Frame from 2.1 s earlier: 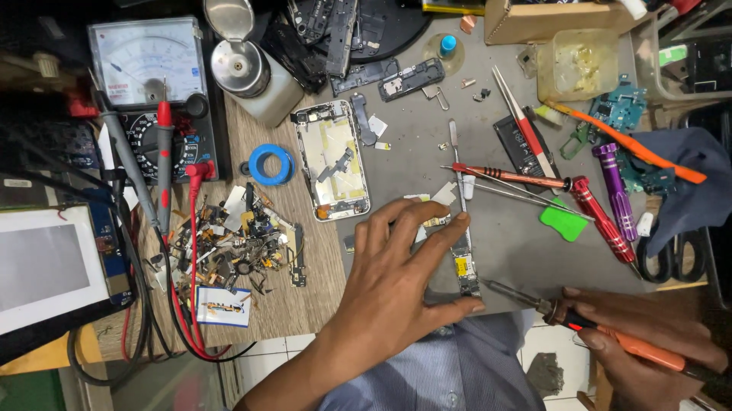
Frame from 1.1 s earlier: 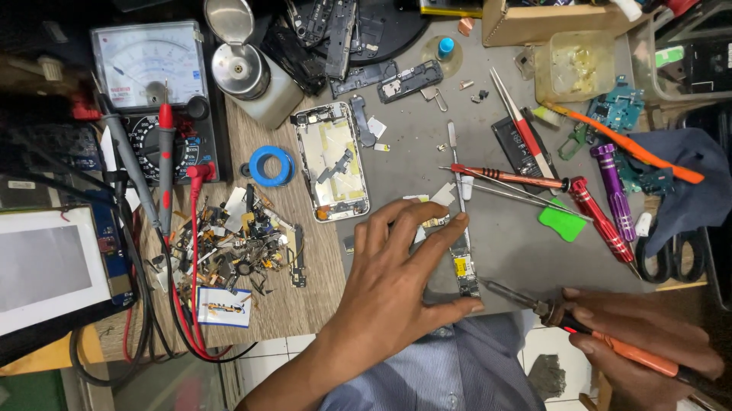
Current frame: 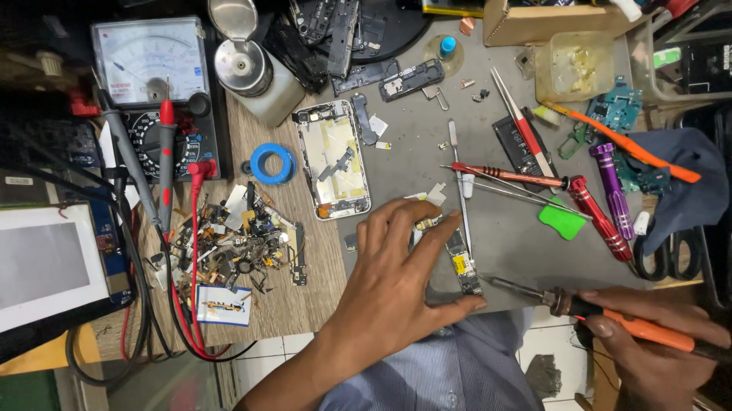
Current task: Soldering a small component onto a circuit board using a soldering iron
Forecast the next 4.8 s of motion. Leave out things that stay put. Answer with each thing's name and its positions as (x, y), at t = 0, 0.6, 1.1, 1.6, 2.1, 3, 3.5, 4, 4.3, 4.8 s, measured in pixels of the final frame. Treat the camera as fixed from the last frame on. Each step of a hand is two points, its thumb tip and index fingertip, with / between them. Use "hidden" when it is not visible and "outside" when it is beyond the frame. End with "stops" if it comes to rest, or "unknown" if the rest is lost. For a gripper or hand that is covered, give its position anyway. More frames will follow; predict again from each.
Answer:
right hand: (588, 308)/(591, 291) (582, 304)/(582, 290) (581, 301)/(586, 290) (582, 300)/(585, 292) (579, 303)/(584, 292) (581, 302)/(586, 290) (579, 307)/(583, 295) (583, 302)/(587, 293) (577, 313)/(581, 292) (574, 316)/(582, 299)

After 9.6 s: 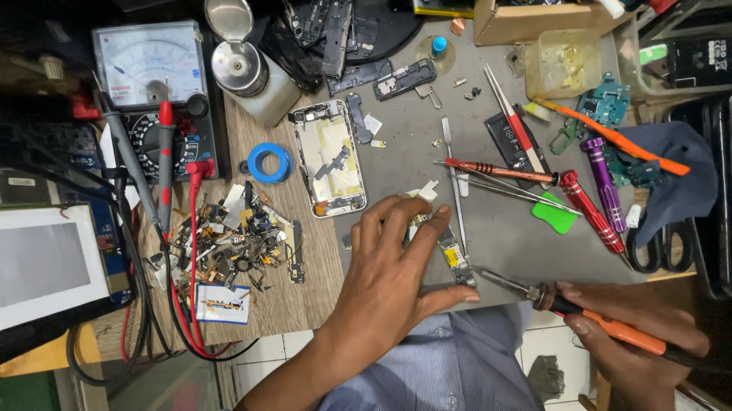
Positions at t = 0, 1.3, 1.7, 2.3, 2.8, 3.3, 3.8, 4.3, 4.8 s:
orange and black soldering iron: (583, 313) (587, 310) (585, 313) (633, 309) outside (704, 78) (699, 75) outside (610, 276)
right hand: (563, 308)/(570, 289) (571, 303)/(576, 288) (563, 307)/(574, 290) (624, 304)/(628, 283) (715, 63)/(706, 61) (652, 46)/(656, 49) (649, 43)/(658, 42) (700, 61)/(685, 58) (593, 281)/(589, 258)

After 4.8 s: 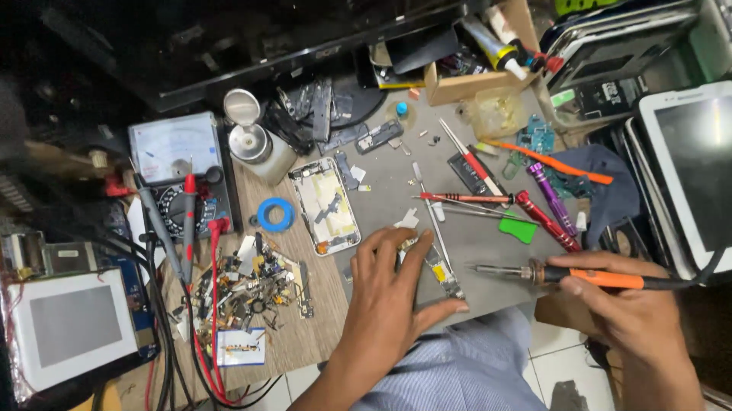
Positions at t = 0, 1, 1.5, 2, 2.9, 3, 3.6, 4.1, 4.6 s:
orange and black soldering iron: (574, 275) (561, 287) (560, 288) (559, 288) (565, 284) (569, 277) (610, 247) (637, 233) (668, 228)
phone circuit board with yellow sticker: (436, 264) (433, 262) (433, 261) (433, 262) (439, 263) (441, 264) (461, 275) (485, 302) (485, 302)
left hand: (466, 306)/(431, 237) (465, 306)/(431, 236) (464, 306)/(430, 235) (465, 305)/(430, 236) (467, 309)/(435, 241) (468, 310)/(437, 242) (433, 256)/(432, 230) (480, 227)/(479, 201) (498, 210)/(483, 213)
right hand: (561, 281)/(555, 262) (550, 294)/(545, 274) (551, 294)/(545, 274) (548, 295)/(543, 274) (560, 287)/(552, 269) (564, 277)/(559, 261) (618, 251)/(600, 231) (650, 235)/(625, 219) (695, 234)/(664, 211)

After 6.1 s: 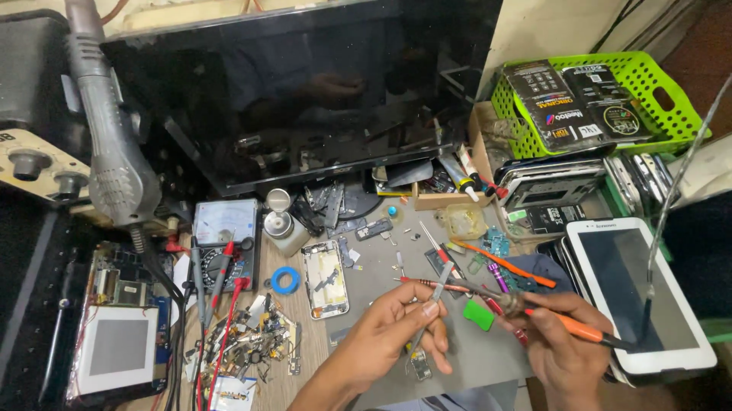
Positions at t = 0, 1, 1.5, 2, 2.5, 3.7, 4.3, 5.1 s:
orange and black soldering iron: (543, 316) (537, 317) (547, 318) (550, 303) (557, 303) (557, 306) (552, 308) (619, 351)
left hand: (436, 307)/(442, 318) (439, 309)/(442, 320) (442, 314)/(447, 327) (441, 313)/(447, 325) (443, 317)/(448, 327) (441, 318)/(445, 328) (444, 319)/(449, 328) (445, 304)/(447, 304)
right hand: (537, 310)/(533, 298) (521, 331)/(531, 317) (523, 328)/(541, 305) (554, 298)/(551, 300) (562, 298)/(555, 299) (562, 300)/(557, 297) (558, 302)/(547, 300) (630, 345)/(625, 339)

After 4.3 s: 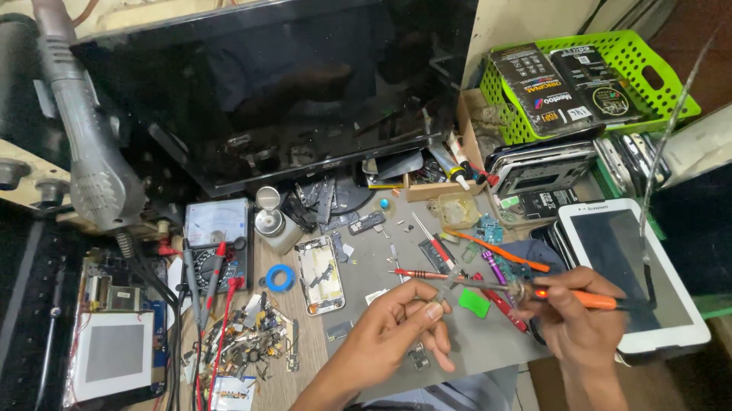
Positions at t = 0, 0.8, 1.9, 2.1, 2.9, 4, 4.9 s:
orange and black soldering iron: (548, 293) (616, 334) (518, 358) (515, 358) (509, 351) (509, 351) (499, 354)
phone circuit board with yellow sticker: (416, 349) (416, 349) (398, 329) stops
silver curved tweezers: (435, 306) hidden (432, 272) stops
left hand: (438, 310)/(445, 318) (442, 294)/(443, 294) (420, 376)/(386, 305) (417, 370)/(388, 307) (413, 365)/(396, 313) (412, 364)/(402, 322) (412, 363)/(404, 322)
right hand: (553, 287)/(543, 286) (626, 327)/(621, 321) (503, 363)/(500, 344) (502, 362)/(496, 344) (498, 362)/(494, 342) (496, 363)/(494, 342) (492, 369)/(477, 346)

